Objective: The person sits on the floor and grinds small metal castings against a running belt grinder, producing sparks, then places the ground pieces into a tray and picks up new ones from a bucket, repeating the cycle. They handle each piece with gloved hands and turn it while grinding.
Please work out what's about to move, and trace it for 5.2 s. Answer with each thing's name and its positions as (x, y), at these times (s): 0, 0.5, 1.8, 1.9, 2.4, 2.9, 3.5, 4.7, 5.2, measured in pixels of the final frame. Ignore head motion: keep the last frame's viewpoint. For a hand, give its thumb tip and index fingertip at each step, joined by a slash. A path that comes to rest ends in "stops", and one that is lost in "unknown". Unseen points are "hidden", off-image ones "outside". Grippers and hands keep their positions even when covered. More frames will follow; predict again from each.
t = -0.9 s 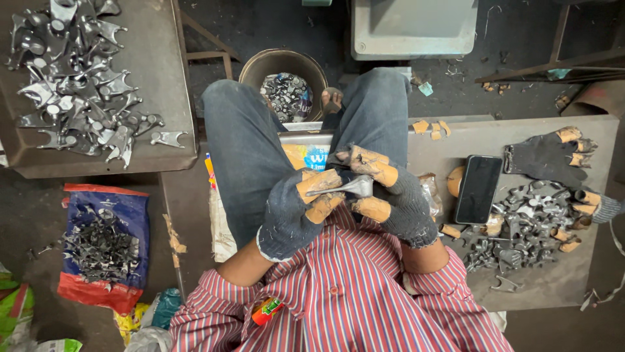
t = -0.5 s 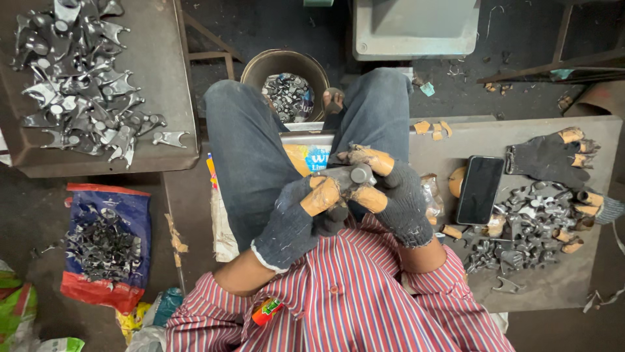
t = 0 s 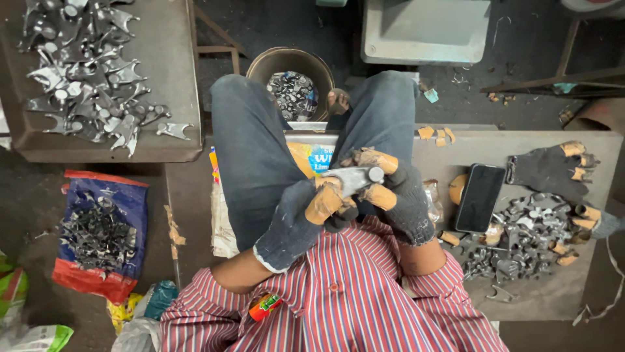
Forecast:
forked silver metal casting: (352, 179) (351, 176) (330, 188) (331, 187) (331, 185) (330, 185) (355, 170) hidden hidden
left hand: (330, 197)/(337, 186) (331, 198)/(336, 178) (313, 173)/(330, 152) (310, 172)/(328, 149) (307, 187)/(314, 162) (313, 181)/(323, 155) (316, 158)/(337, 144) (128, 74)/(122, 67) (311, 100)/(302, 68)
right hand: (367, 190)/(358, 158) (366, 188)/(362, 154) (356, 184)/(358, 174) (358, 185)/(364, 167) (353, 184)/(356, 159) (350, 186)/(353, 161) (361, 190)/(375, 170) (271, 154)/(276, 126) (322, 126)/(329, 105)

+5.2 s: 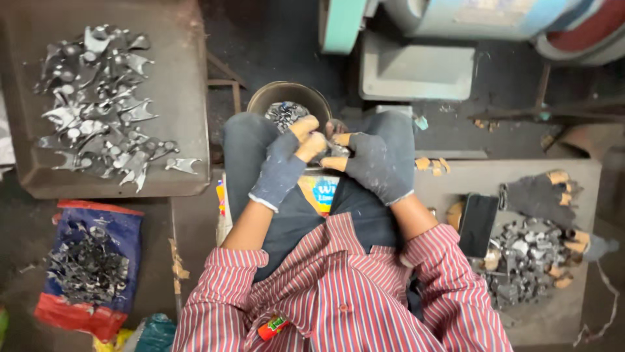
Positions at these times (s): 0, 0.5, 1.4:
forked metal casting: (332, 147) (344, 135) (336, 86)
left hand: (323, 141)/(314, 113) (344, 162)/(342, 119) (321, 116)/(311, 65)
right hand: (330, 162)/(336, 143) (331, 155)/(339, 158) (343, 107)/(358, 84)

